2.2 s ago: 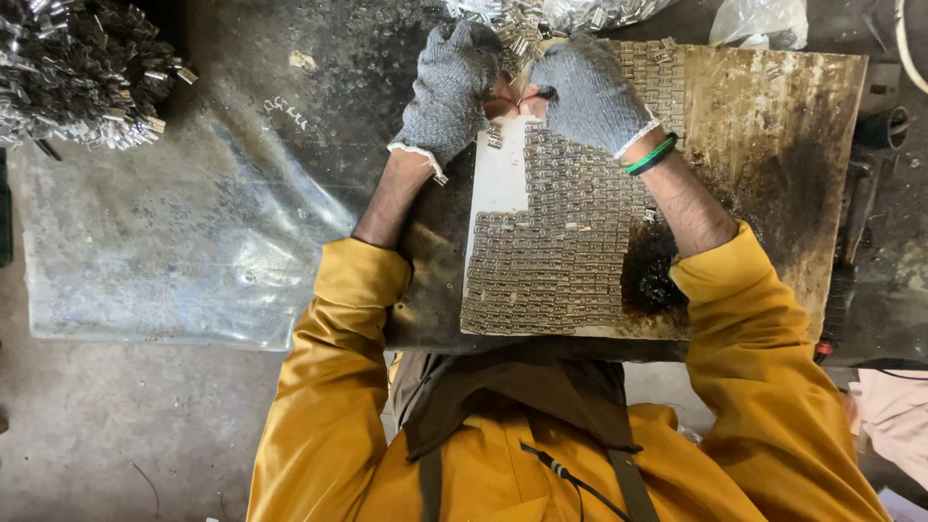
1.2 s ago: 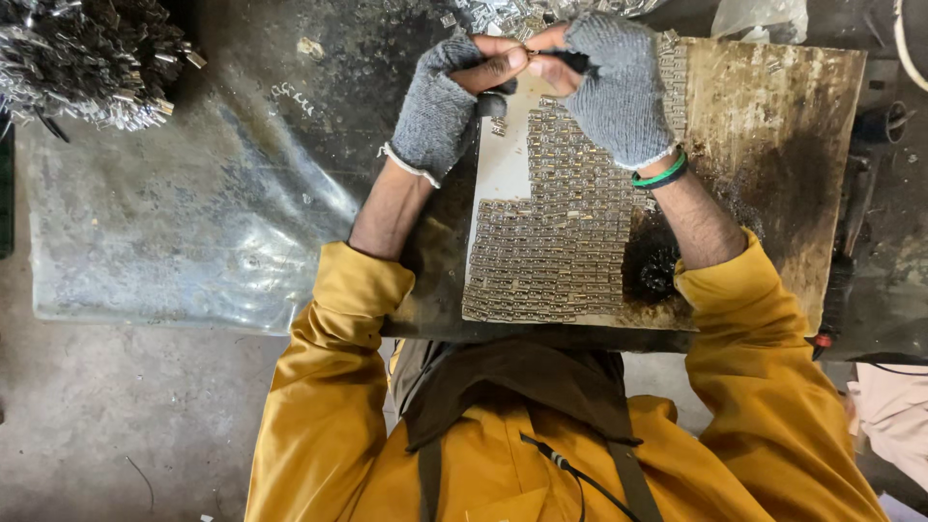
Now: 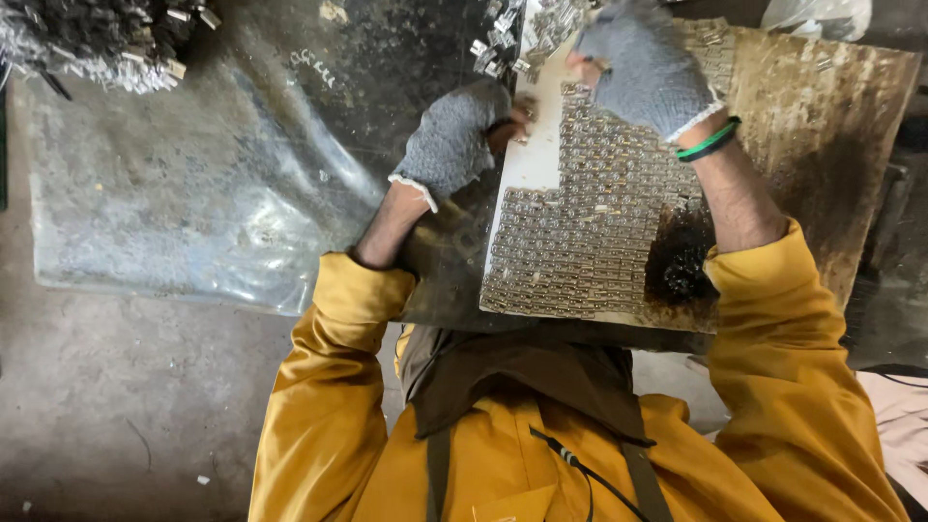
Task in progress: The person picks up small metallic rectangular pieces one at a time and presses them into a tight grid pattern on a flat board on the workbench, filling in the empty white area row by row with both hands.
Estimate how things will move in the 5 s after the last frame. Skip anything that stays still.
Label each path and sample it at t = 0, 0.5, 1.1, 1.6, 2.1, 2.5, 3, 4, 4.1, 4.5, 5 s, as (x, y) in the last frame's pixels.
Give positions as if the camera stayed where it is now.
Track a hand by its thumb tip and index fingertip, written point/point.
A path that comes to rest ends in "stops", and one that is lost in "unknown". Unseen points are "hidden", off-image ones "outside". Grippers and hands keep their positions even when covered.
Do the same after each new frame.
small rectangular metal piece: (522, 133) (526, 137) (525, 162) hidden hidden hidden hidden hidden hidden hidden hidden
small rectangular metal piece: hidden (529, 101) (529, 101) (527, 96) (536, 140) hidden hidden hidden hidden hidden hidden
small rectangular metal piece: hidden hidden hidden hidden hidden hidden hidden (520, 120) (523, 128) (525, 147) (528, 168)
left hand: (517, 130)/(520, 121) (513, 144)/(510, 128) (520, 161)/(502, 141) (495, 85)/(486, 52) (509, 114)/(522, 91) (502, 136)/(502, 124) (509, 147)/(509, 135) (505, 126)/(518, 111) (511, 125)/(517, 115) (512, 137)/(500, 121) (515, 165)/(518, 155)
right hand: (576, 71)/(580, 72) (545, 138)/(556, 129) (543, 163)/(552, 158) (528, 107)/(542, 109) (536, 146)/(550, 134) (537, 142)/(548, 132) (539, 150)/(544, 148) (548, 134)/(554, 133) (547, 142)/(555, 142) (545, 156)/(557, 148) (539, 167)/(550, 164)

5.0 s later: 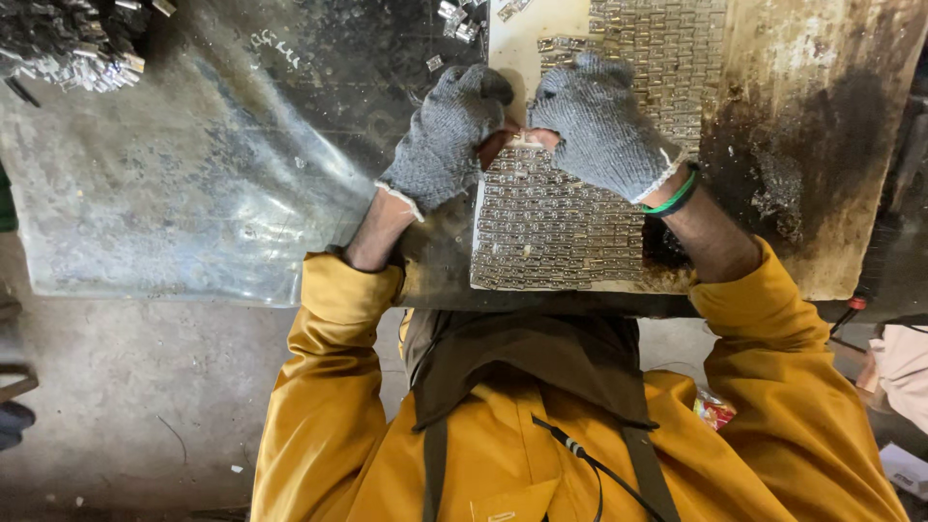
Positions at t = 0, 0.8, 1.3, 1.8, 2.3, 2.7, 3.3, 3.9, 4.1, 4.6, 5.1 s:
small rectangular metal piece: hidden hidden (514, 61) (510, 97) (509, 132) (504, 139) hidden hidden hidden hidden hidden
small rectangular metal piece: hidden hidden hidden (532, 39) (532, 39) (532, 39) (532, 39) (522, 54) (523, 103) hidden hidden
small rectangular metal piece: hidden hidden hidden hidden hidden hidden hidden (453, 120) (473, 110) (511, 116) hidden
left hand: (503, 135)/(505, 125) (493, 55)/(484, 36) (500, 73)/(490, 57) (503, 99)/(490, 77) (500, 137)/(481, 114) (498, 135)/(482, 114) (498, 130)/(484, 106) (453, 122)/(447, 105) (471, 115)/(465, 107) (494, 114)/(483, 98) (462, 86)/(465, 67)
right hand: (530, 136)/(542, 132) (537, 42)/(543, 40) (531, 70)/(543, 57) (521, 104)/(530, 95) (518, 128)/(527, 124) (508, 128)/(521, 127) (521, 137)/(528, 135) (526, 60)/(543, 66) (534, 104)/(546, 105) (531, 114)/(539, 113) (528, 83)/(539, 88)

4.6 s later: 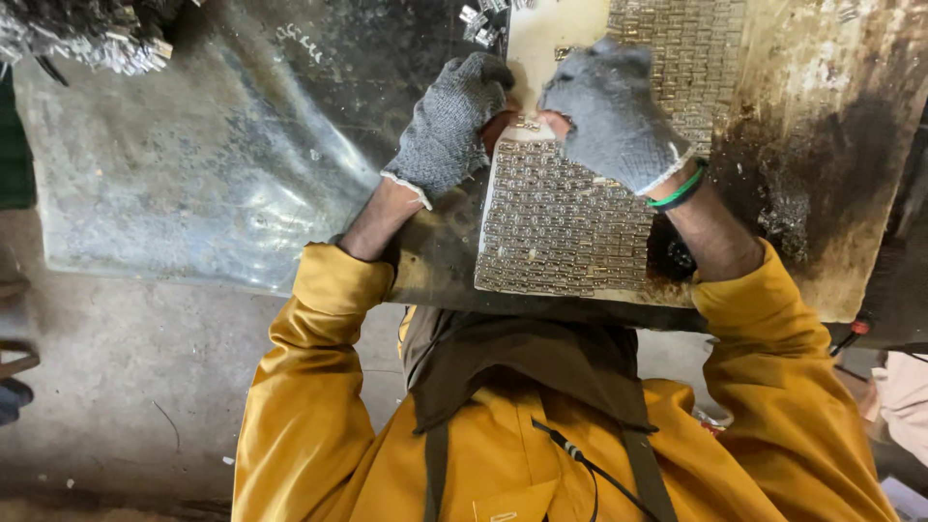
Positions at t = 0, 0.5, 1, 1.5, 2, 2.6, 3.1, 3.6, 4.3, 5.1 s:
small rectangular metal piece: hidden hidden (486, 51) (532, 93) (533, 121) hidden hidden hidden hidden hidden
small rectangular metal piece: hidden hidden (463, 70) (518, 96) (517, 104) (508, 118) (507, 129) hidden hidden hidden
left hand: (508, 120)/(498, 104) (478, 91)/(483, 73) (458, 73)/(450, 64) (504, 106)/(502, 89) (509, 101)/(499, 78) (500, 117)/(502, 108) (506, 127)/(505, 116) (506, 130)/(503, 121) (512, 70)/(515, 47) (522, 87)/(521, 64)
right hand: (544, 123)/(552, 122) (544, 91)/(554, 97) (507, 35)/(522, 40) (542, 79)/(559, 79) (539, 109)/(552, 99) (519, 124)/(537, 114) (539, 135)/(556, 126) (527, 134)/(541, 124) (553, 76)/(569, 66) (545, 120)/(557, 113)

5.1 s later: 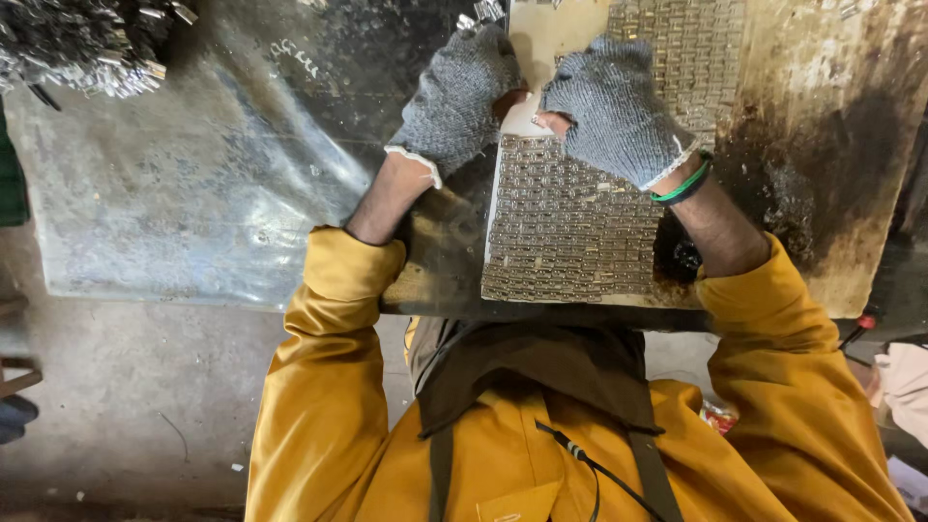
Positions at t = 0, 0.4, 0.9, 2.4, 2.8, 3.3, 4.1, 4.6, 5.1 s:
left hand: (519, 89)/(517, 67) (510, 90)/(519, 75) (509, 107)/(513, 96) (510, 33)/(502, 11) (505, 59)/(504, 37) (498, 86)/(503, 73) (499, 117)/(498, 110) (506, 116)/(509, 107) (517, 63)/(515, 43)
right hand: (543, 121)/(555, 114) (549, 129)/(563, 121) (563, 5)/(565, 24) (552, 29)/(561, 32) (538, 50)/(552, 45) (543, 49)/(559, 44) (542, 33)/(542, 37) (537, 31)/(539, 30) (540, 48)/(549, 42)

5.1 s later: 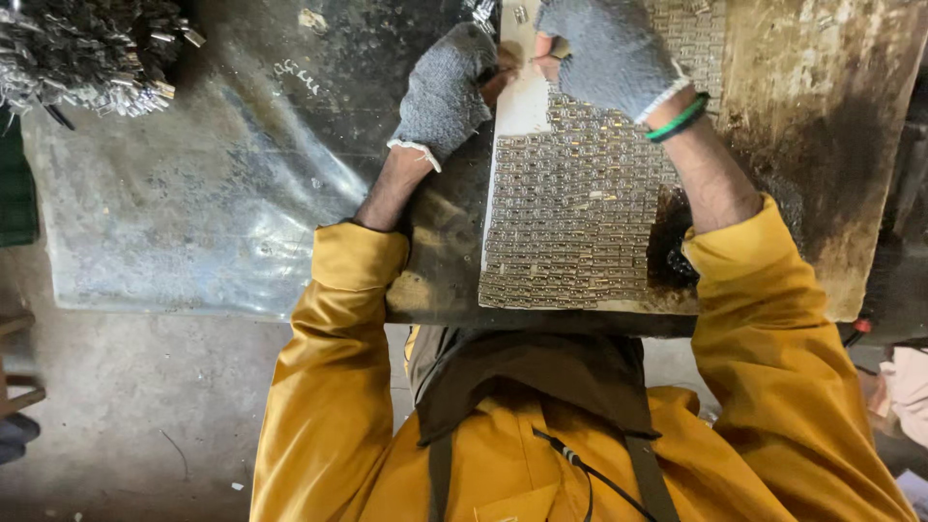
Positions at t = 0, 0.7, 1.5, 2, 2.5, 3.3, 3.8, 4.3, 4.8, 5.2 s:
small rectangular metal piece: hidden (512, 54) (513, 55) (516, 95) (527, 117) hidden hidden hidden hidden hidden
small rectangular metal piece: hidden hidden hidden hidden hidden hidden (531, 60) (527, 94) hidden hidden
small rectangular metal piece: hidden hidden hidden hidden hidden hidden hidden hidden (535, 56) (520, 84)
left hand: (512, 79)/(509, 60) (502, 86)/(505, 70) (509, 84)/(506, 68) (506, 92)/(510, 79) (504, 115)/(498, 98) (515, 36)/(510, 19) (505, 61)/(502, 44) (509, 81)/(505, 60) (516, 101)/(508, 83) (515, 90)/(492, 70)
right hand: (534, 65)/(542, 59) (529, 101)/(539, 98) (538, 53)/(541, 52) (538, 97)/(550, 95) (536, 109)/(546, 111) outside (527, 57)/(538, 44) (539, 99)/(550, 93) (553, 87)/(568, 81) (529, 73)/(537, 68)

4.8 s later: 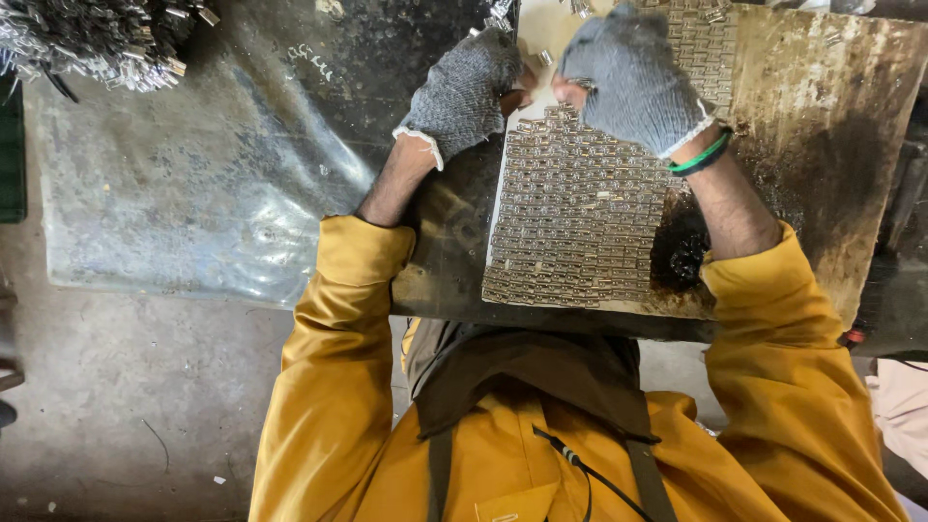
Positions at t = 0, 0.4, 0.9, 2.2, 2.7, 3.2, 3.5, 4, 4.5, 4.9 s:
small rectangular metal piece: (545, 58) (529, 84) (524, 87) hidden hidden hidden hidden hidden hidden hidden
small rectangular metal piece: hidden hidden hidden hidden (523, 67) (533, 97) hidden hidden hidden hidden
left hand: (524, 101)/(517, 83) (525, 90)/(502, 70) (515, 91)/(494, 80) (523, 50)/(522, 38) (519, 59)/(509, 43) (523, 96)/(521, 81) (514, 59)/(504, 22) (533, 28)/(527, 1) (526, 34)/(525, 14) outside
right hand: (561, 90)/(575, 85) (538, 74)/(546, 71) (533, 91)/(545, 82) (563, 13)/(573, 17) (535, 72)/(545, 65) (568, 63)/(572, 64) (562, 48)/(571, 35) (562, 41)/(576, 33) (529, 101)/(542, 87) (497, 75)/(504, 75)

